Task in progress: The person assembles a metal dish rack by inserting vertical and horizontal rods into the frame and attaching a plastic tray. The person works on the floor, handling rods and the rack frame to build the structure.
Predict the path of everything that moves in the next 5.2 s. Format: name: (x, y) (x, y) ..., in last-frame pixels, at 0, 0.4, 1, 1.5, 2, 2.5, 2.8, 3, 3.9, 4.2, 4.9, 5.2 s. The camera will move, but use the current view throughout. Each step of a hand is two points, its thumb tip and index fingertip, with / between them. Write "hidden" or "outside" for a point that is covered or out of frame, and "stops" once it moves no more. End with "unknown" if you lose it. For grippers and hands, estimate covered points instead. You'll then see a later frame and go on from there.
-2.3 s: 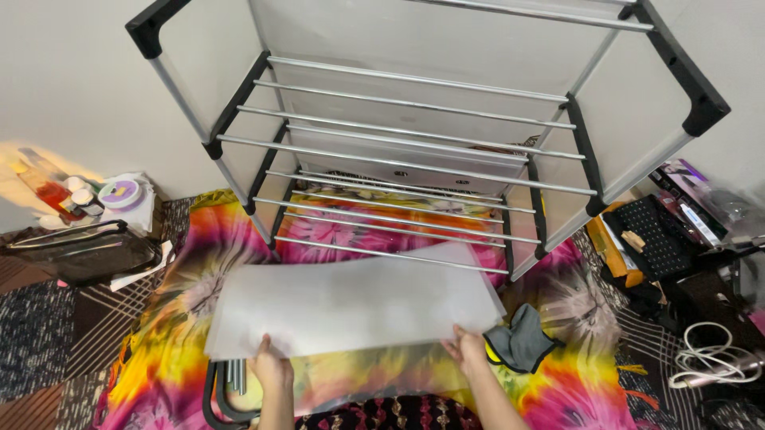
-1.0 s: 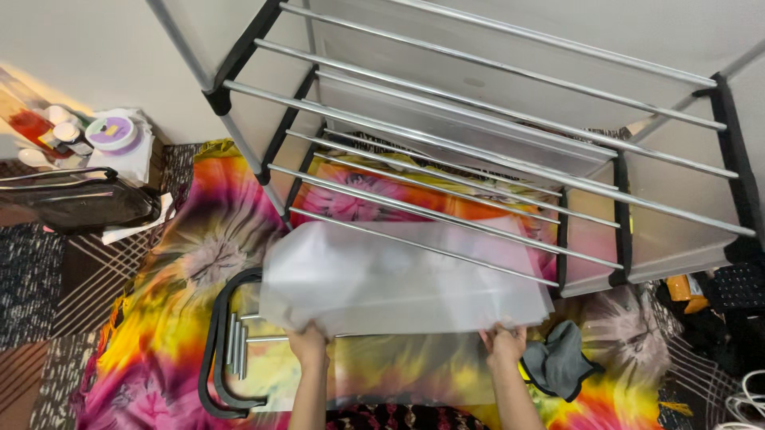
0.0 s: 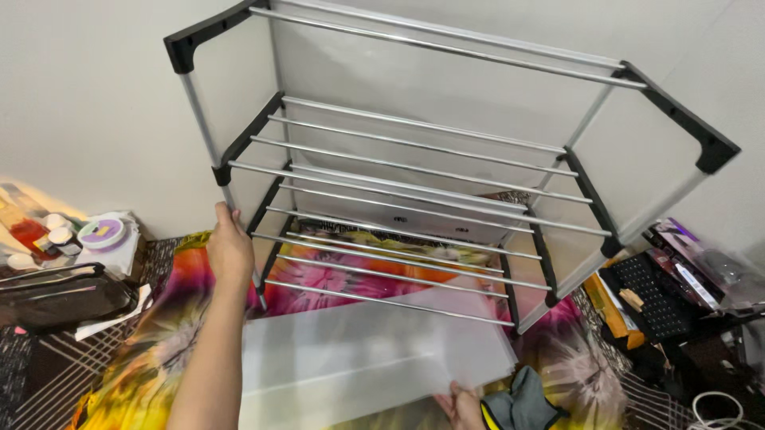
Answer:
translucent plastic sheets: (365, 352) (369, 332) (364, 310) (456, 353) stops
metal rack with black side brackets: (412, 185) (420, 189) (417, 192) (408, 193) (402, 212) (384, 223) (390, 242) (399, 246) (418, 230) (403, 227) (403, 231) (407, 227)
long silver metal rod: (442, 49) (452, 41) (446, 48) (432, 50) (419, 84) (394, 121) (406, 155) (414, 157) (417, 154) (397, 160) (401, 163) (405, 155)
left hand: (236, 214)/(228, 215) (237, 215)/(228, 214) (232, 225)/(225, 226) (306, 210)/(289, 176) (367, 251)/(360, 229) (475, 235)/(469, 192) (693, 217)/(685, 182) (685, 230)/(683, 190) (727, 228)/(677, 222) (718, 230)/(661, 236) (680, 219)/(672, 216) (673, 232)/(658, 226)
right hand: (451, 377)/(453, 366) (447, 359)/(448, 354) (428, 339)/(424, 351) (521, 275)/(522, 272) (665, 128)/(692, 124) (693, 155)/(683, 166) (738, 201)/(700, 224) (753, 209)/(707, 239) (753, 221)/(719, 243) (760, 232)/(726, 252) (755, 226)/(717, 246) (755, 223)/(717, 242)

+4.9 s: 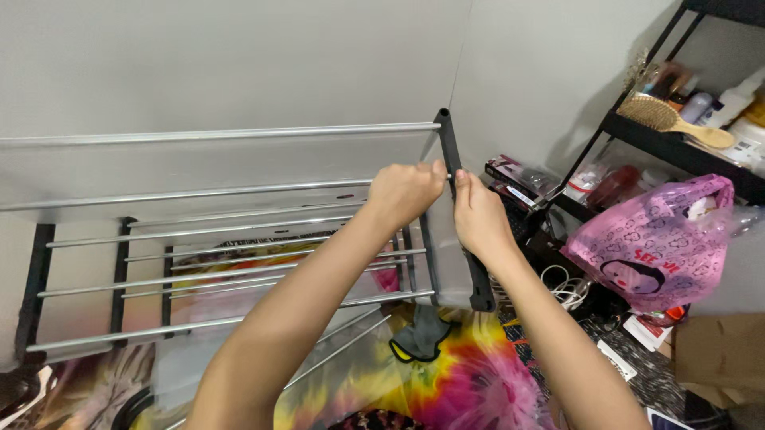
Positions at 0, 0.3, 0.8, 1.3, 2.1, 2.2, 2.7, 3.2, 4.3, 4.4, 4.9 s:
metal rack with black side brackets: (233, 248) (234, 244) (225, 248) (227, 251) (220, 249) (222, 250) (221, 249) (224, 250) (237, 244) (241, 245) (260, 254)
left hand: (430, 177)/(426, 176) (430, 187)/(422, 185) (433, 210)/(426, 175) (427, 178)/(424, 179) (434, 197)/(427, 183) (440, 186)/(435, 173) (451, 176)/(441, 183) (439, 193)/(429, 187) (429, 173)/(431, 172) (427, 175)/(429, 171) (145, 190)/(101, 166)
right hand: (461, 173)/(457, 189) (458, 172)/(455, 186) (457, 170)/(455, 190) (458, 172)/(457, 192) (460, 170)/(463, 189) (463, 170)/(465, 189) (460, 172)/(464, 188) (458, 172)/(465, 190) (465, 167)/(469, 187) (468, 163)/(471, 181) (460, 149)/(464, 158)

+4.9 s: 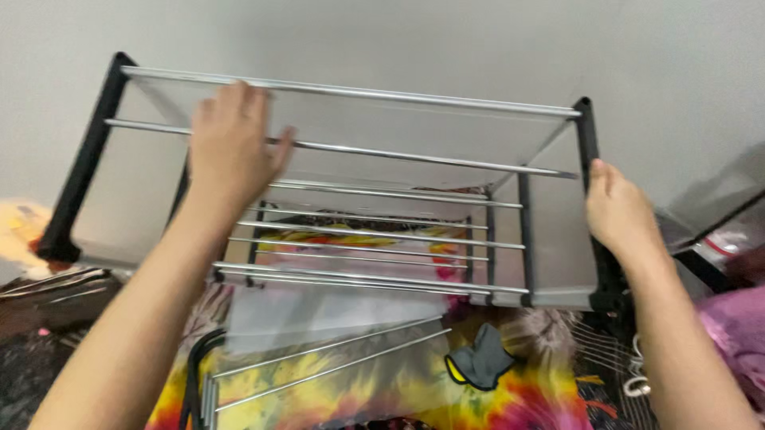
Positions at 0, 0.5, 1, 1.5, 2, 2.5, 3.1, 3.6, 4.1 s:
metal rack with black side brackets: (359, 221) (369, 216) (359, 224) (363, 220) (353, 212) (343, 218) stops
long silver metal rod: (341, 148) (392, 141) (371, 168) (366, 176) (362, 164) (349, 161) (342, 156) (347, 162) (352, 167)
left hand: (290, 137)/(264, 108) (125, 148)/(112, 165) (134, 155)/(123, 161) (137, 145)/(128, 162) (100, 142)/(86, 164) (66, 156)/(42, 175) (78, 156)/(57, 149) (82, 154)/(67, 149) (93, 154)/(78, 148)
right hand: (601, 162)/(599, 172) (402, 131)/(411, 125) (162, 137)/(189, 161) (157, 144)/(191, 138) (175, 131)/(195, 152) (112, 143)/(130, 151) (121, 155)/(161, 142) (163, 149)/(200, 157) (169, 153)/(200, 152)

